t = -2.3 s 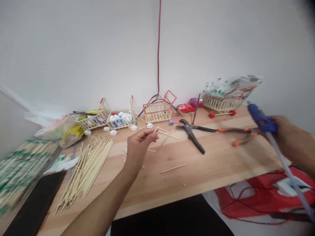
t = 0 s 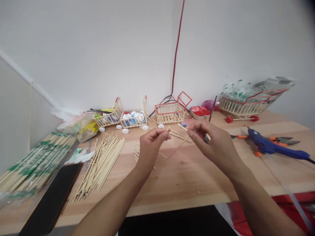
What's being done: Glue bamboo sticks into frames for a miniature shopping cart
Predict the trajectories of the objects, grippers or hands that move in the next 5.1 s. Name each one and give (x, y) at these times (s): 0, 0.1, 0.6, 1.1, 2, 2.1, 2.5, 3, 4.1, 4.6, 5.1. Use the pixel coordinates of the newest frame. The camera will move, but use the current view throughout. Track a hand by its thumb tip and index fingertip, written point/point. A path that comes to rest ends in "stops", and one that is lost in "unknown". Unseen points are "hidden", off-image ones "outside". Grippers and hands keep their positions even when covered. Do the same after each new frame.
short bamboo stick: (188, 131) (188, 133) (182, 136) stops
right hand: (191, 132)/(190, 134) (193, 134)/(192, 136) (188, 137)/(188, 140) (188, 134)/(187, 135) (188, 134)/(188, 136) (187, 134)/(188, 135) (186, 134)/(186, 137) stops

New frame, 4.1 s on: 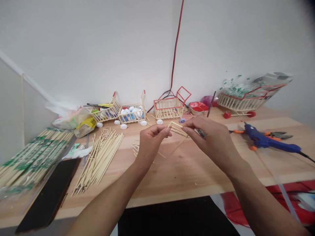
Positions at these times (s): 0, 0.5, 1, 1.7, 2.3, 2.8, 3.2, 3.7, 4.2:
short bamboo stick: (181, 127) (181, 127) (180, 127) (180, 127) (179, 126) (175, 126) stops
right hand: (185, 128)/(184, 131) (185, 128)/(184, 131) (185, 128)/(184, 132) (183, 129)/(183, 131) (182, 128)/(182, 132) (177, 127)/(178, 130) stops

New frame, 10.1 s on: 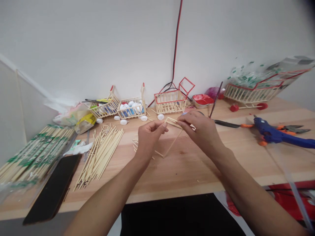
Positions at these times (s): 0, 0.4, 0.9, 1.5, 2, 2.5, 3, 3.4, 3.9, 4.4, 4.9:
right hand: (179, 122)/(178, 124) (179, 121)/(178, 123) (178, 123)/(178, 125) (178, 123)/(177, 126) (178, 123)/(177, 126) (178, 123)/(178, 126) (178, 123)/(177, 126) (178, 123)/(177, 127) (179, 123)/(178, 128) (187, 113)/(177, 127) (184, 115)/(179, 127)

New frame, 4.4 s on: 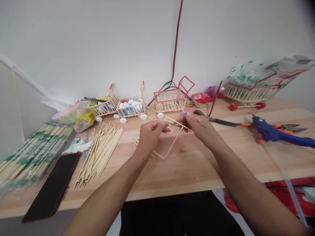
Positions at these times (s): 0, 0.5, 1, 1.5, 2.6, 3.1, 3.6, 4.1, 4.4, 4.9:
right hand: (186, 111)/(176, 125) (183, 114)/(178, 125) (177, 122)/(177, 124) stops

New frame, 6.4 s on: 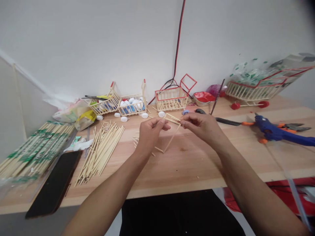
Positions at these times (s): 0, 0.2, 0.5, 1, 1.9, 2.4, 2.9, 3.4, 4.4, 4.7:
rectangular bamboo stick frame: (165, 134) (165, 134) (165, 133) (166, 133) (166, 133) (166, 133) (166, 133) (169, 130) stops
short bamboo stick: (174, 118) (174, 118) (173, 118) (174, 117) (174, 117) (174, 117) (175, 117) (179, 114) (180, 114) (177, 116)
left hand: (166, 119)/(169, 122) (166, 119)/(169, 123) (166, 119)/(169, 123) (166, 119)/(169, 123) (166, 119)/(169, 124) (166, 119)/(170, 123) (166, 119)/(170, 123) (158, 112)/(166, 118) (163, 118)/(165, 117) (165, 120)/(166, 119)
right hand: (181, 122)/(180, 125) (181, 122)/(180, 125) (181, 122)/(180, 124) (182, 120)/(181, 123) (183, 121)/(182, 124) (183, 121)/(182, 124) (182, 121)/(182, 124) (185, 118)/(185, 121) stops

